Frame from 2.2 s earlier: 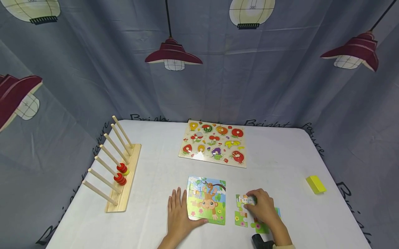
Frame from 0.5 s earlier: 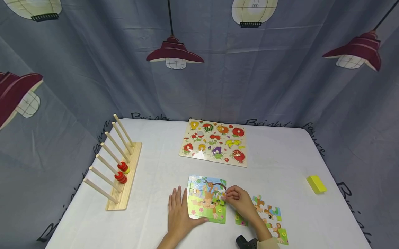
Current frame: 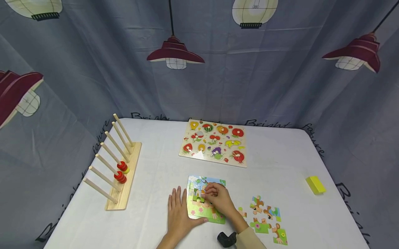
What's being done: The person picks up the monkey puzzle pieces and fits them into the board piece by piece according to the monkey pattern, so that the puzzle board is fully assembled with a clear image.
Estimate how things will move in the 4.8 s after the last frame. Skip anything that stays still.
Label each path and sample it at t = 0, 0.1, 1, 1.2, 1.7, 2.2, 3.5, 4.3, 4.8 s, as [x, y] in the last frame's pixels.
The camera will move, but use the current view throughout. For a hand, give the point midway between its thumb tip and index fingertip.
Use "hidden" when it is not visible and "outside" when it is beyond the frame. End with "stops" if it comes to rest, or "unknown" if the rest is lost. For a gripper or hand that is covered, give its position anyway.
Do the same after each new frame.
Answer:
right hand: [207, 194] [206, 194] [201, 194] [202, 195] [196, 207] [194, 209] [241, 200] [265, 201] [263, 201]

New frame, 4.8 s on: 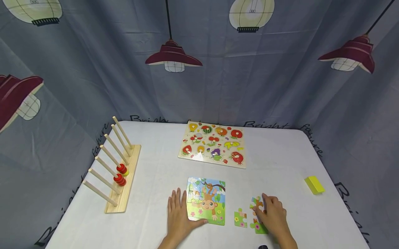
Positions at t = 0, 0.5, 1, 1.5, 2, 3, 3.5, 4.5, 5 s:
monkey puzzle center piece with face: [256, 205] [256, 205] [257, 205] [257, 206] [257, 205] [225, 198] [207, 195] stops
right hand: [263, 202] [263, 202] [262, 203] [262, 204] [262, 202] [231, 196] [210, 197] stops

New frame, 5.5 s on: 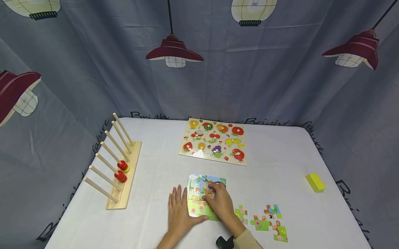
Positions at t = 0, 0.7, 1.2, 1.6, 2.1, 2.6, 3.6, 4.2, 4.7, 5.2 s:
right hand: [209, 193] [208, 202] [207, 205] [207, 205] [207, 206] [211, 207] [275, 206] [278, 209] stops

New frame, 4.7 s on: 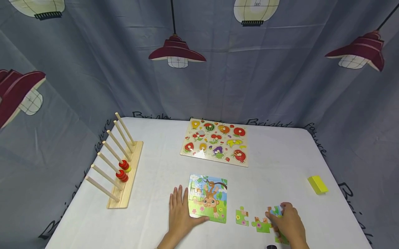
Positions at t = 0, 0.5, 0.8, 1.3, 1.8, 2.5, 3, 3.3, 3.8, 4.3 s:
blue-green monkey puzzle edge piece with eye: [275, 212] [275, 213] [269, 213] [248, 207] [221, 200] [218, 198] stops
right hand: [278, 211] [280, 212] [278, 212] [256, 205] [230, 199] [226, 197] stops

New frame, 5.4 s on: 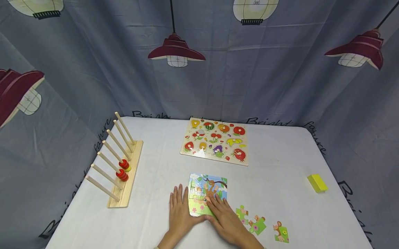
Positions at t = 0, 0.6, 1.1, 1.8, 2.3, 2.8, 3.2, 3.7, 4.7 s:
green puzzle corner piece with two flowers: [242, 214] [242, 214] [242, 214] [242, 214] [241, 217] [241, 215] [242, 215] [240, 215] [221, 208]
right hand: [210, 209] [218, 205] [245, 200] [243, 209] [243, 213] [244, 214] [244, 214] [243, 213] [227, 201]

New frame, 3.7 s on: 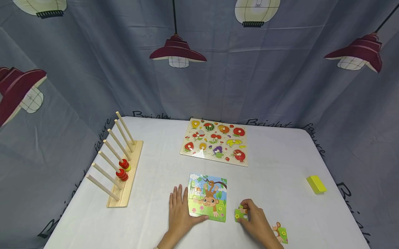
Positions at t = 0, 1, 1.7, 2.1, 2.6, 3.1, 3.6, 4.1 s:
green puzzle corner piece with two flowers: [240, 214] [221, 208] [196, 204] [195, 206] stops
right hand: [243, 213] [227, 201] [202, 198] [198, 199] [198, 201] [198, 204] [205, 200] [236, 198]

